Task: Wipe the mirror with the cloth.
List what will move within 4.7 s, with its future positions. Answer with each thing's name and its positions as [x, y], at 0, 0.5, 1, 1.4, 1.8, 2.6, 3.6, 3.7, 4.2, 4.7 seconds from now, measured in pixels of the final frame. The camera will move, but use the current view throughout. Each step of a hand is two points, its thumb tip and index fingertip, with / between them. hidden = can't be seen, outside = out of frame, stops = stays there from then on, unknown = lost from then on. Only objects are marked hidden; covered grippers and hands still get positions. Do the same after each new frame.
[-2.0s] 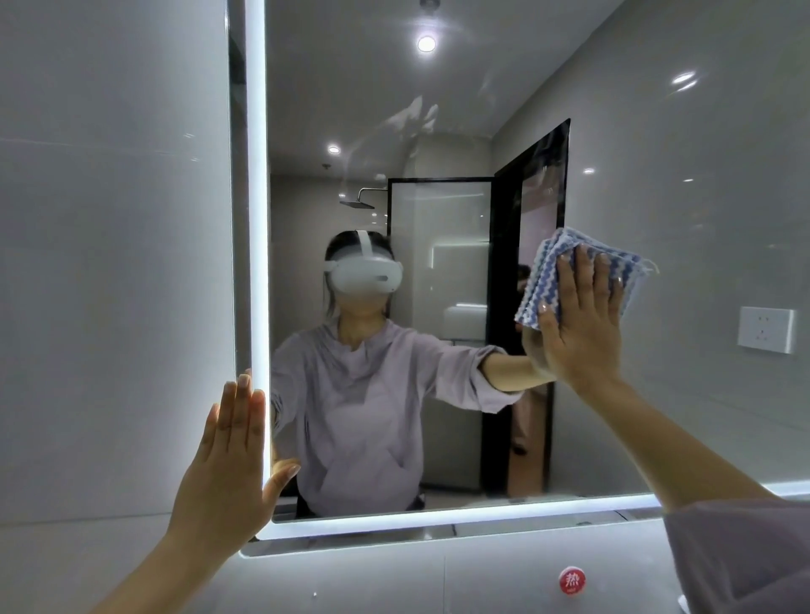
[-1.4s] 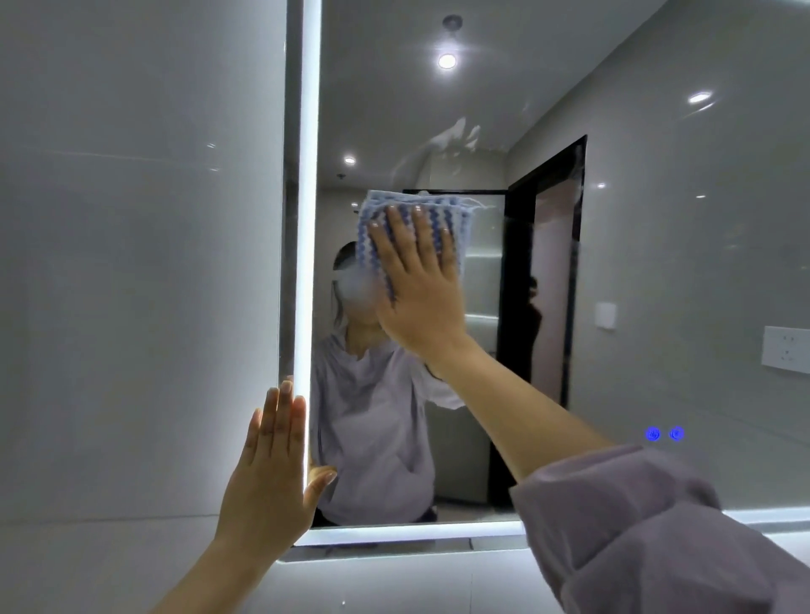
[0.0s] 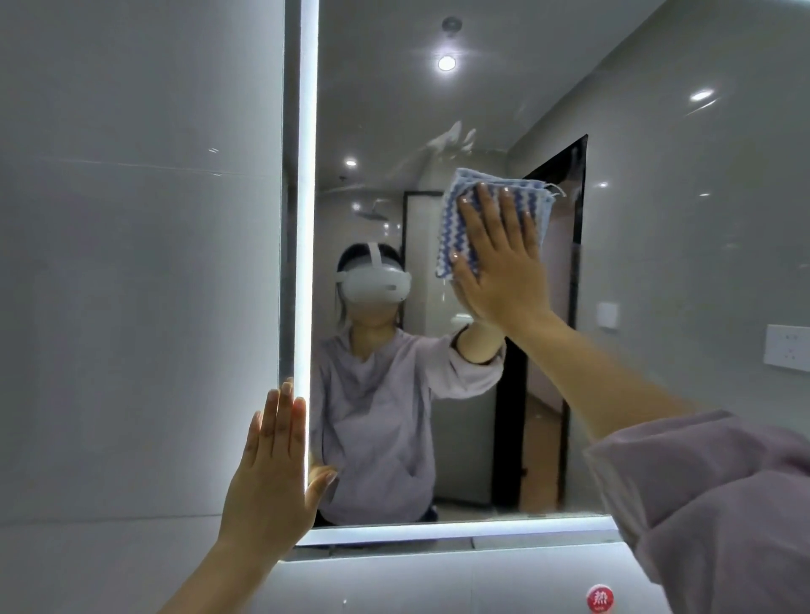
blue and white zigzag cloth: [495, 228] [590, 240] [641, 254] [590, 229] [465, 211] [441, 217] [409, 178] [442, 179] [560, 191] [614, 208]
left hand: [338, 456]/[291, 409] [341, 458]/[293, 409] [345, 460]/[304, 394] [346, 458]/[305, 390] [340, 456]/[297, 401] [379, 360]/[326, 288] [380, 369]/[323, 300] stops
right hand: [454, 252]/[472, 198] [553, 261]/[570, 212] [608, 267]/[633, 224] [556, 237]/[580, 201] [422, 231]/[444, 180] [398, 242]/[417, 185] [369, 205]/[382, 142] [402, 205]/[418, 144] [521, 213]/[543, 158] [578, 221]/[611, 175]

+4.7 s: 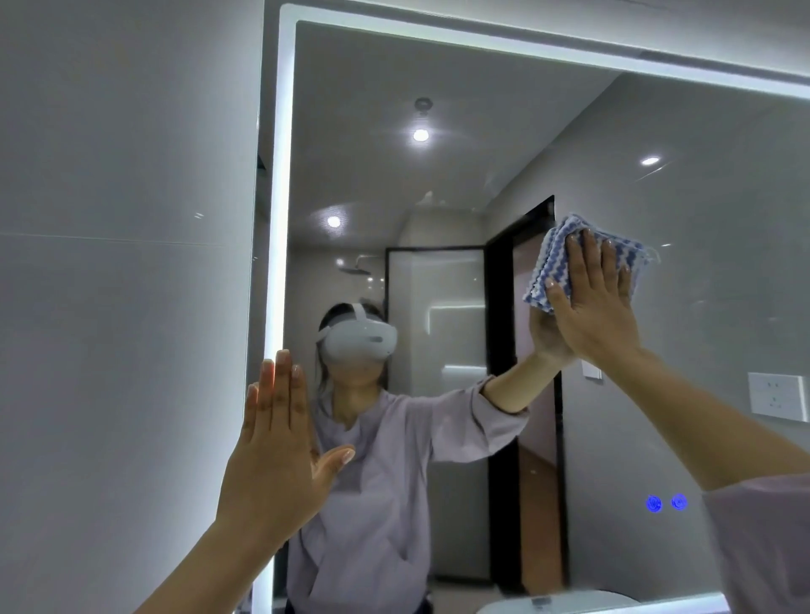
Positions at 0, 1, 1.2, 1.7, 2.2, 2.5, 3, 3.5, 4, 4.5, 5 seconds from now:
blue and white zigzag cloth: [586, 270] [314, 213] [313, 210] [485, 183] [580, 200] [583, 203] [461, 186] [319, 178] [352, 183] [511, 182] [476, 202]
right hand: [552, 282]/[579, 239] [267, 243]/[281, 182] [269, 242]/[280, 181] [443, 202]/[459, 147] [544, 214]/[566, 167] [542, 210]/[573, 169] [409, 202]/[444, 147] [265, 217]/[282, 144] [311, 217]/[317, 151] [470, 199]/[487, 148] [429, 218]/[459, 172]

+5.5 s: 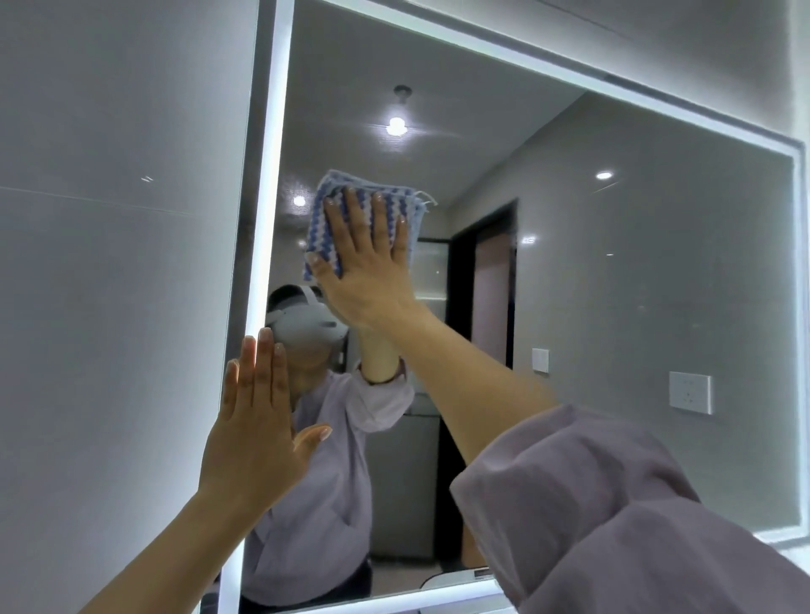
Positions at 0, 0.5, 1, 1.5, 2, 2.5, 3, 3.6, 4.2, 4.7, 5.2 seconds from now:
blue and white zigzag cloth: [364, 232] [370, 249] [483, 279] [540, 300] [582, 342] [593, 354] [603, 372] [608, 406] [631, 422] [701, 424] [689, 446]
left hand: [334, 422]/[275, 343] [331, 426]/[279, 345] [339, 425]/[273, 350] [450, 442]/[405, 360] [545, 484]/[489, 408] [559, 488]/[509, 417] [602, 481]/[536, 431] [592, 497]/[530, 432] [592, 501]/[525, 435] [606, 492]/[532, 434] [600, 495]/[533, 432]
right hand: [311, 259]/[337, 197] [327, 279]/[341, 222] [442, 305]/[457, 253] [505, 328]/[515, 276] [558, 375]/[558, 322] [566, 386]/[566, 335] [572, 401]/[580, 350] [578, 436]/[585, 385] [609, 450]/[604, 404] [674, 447]/[679, 401] [657, 470]/[666, 423]

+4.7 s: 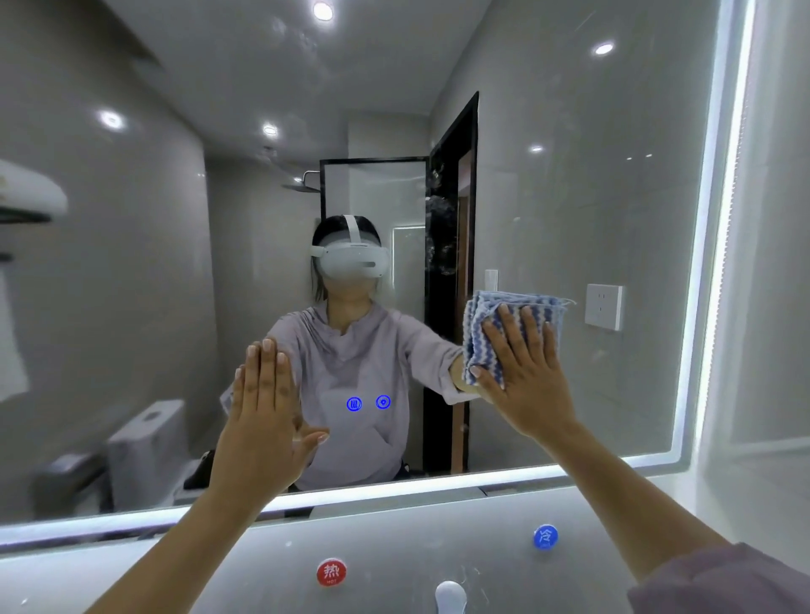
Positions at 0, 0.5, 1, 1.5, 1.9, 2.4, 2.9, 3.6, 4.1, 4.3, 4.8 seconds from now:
blue and white zigzag cloth: [513, 341] [495, 366] [479, 456] [461, 408] [468, 315] [481, 240] [415, 232] [344, 225] [467, 213] [498, 212] [476, 217]
left hand: [335, 417]/[277, 357] [334, 420]/[278, 355] [333, 421]/[277, 354] [333, 417]/[278, 355] [333, 417]/[277, 357] [332, 427]/[279, 361] [332, 432]/[277, 363] [336, 423]/[275, 365] [336, 427]/[278, 361] [338, 425]/[277, 362] [326, 449]/[278, 365]
right hand: [478, 367]/[492, 314] [454, 393]/[476, 340] [443, 487]/[454, 434] [424, 429]/[436, 380] [426, 338]/[445, 289] [435, 267]/[461, 210] [362, 257]/[394, 199] [295, 255]/[311, 192] [421, 239]/[444, 184] [452, 238]/[482, 184] [424, 234]/[461, 186]

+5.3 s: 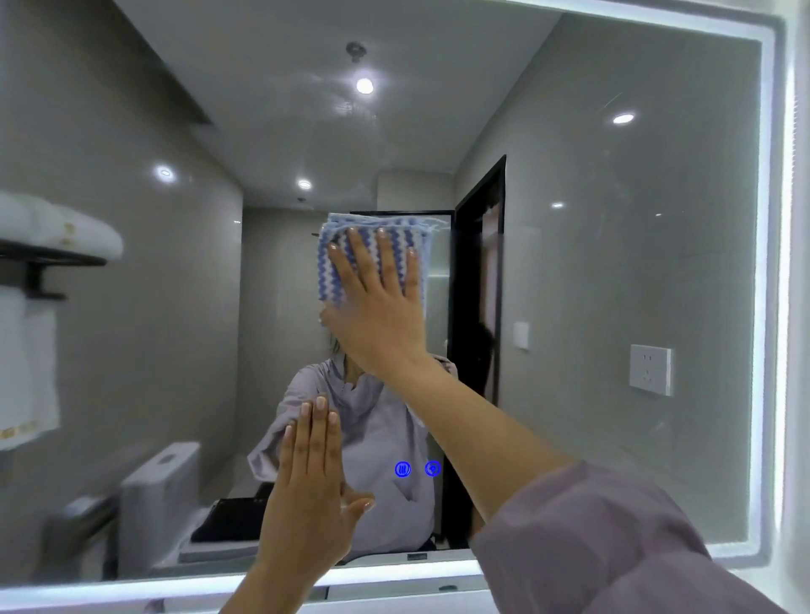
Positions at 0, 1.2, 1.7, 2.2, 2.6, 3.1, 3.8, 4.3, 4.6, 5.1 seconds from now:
blue and white zigzag cloth: [373, 270] [524, 241] [547, 250] [549, 251] [546, 251] [442, 221] [327, 189] [433, 182] [542, 195] [538, 198]
left hand: [374, 515]/[326, 420] [376, 503]/[330, 414] [381, 467]/[330, 399] [361, 367]/[305, 300] [361, 369]/[305, 294] [361, 367]/[306, 296] [359, 366]/[307, 296] [356, 372]/[305, 303] stops
right hand: [324, 302]/[342, 241] [478, 263]/[508, 214] [502, 267]/[534, 220] [502, 267]/[534, 222] [500, 270]/[534, 221] [392, 245]/[416, 187] [285, 217]/[291, 159] [396, 204]/[408, 151] [504, 209]/[529, 167] [494, 199]/[533, 163]

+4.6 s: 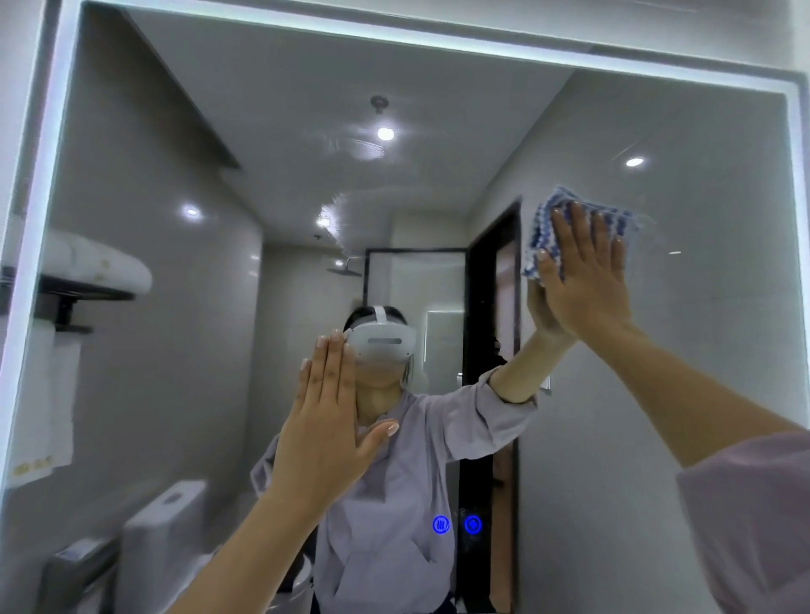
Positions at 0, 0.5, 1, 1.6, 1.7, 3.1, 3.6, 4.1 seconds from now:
blue and white zigzag cloth: [580, 239] [575, 242] [437, 207] [338, 204] [348, 201] [504, 267] [488, 299] [564, 294]
right hand: [542, 252]/[564, 212] [530, 242]/[568, 208] [390, 217]/[421, 167] [298, 233]/[303, 176] [308, 230]/[312, 174] [457, 290]/[484, 237] [449, 329]/[462, 272] [524, 319]/[540, 266]

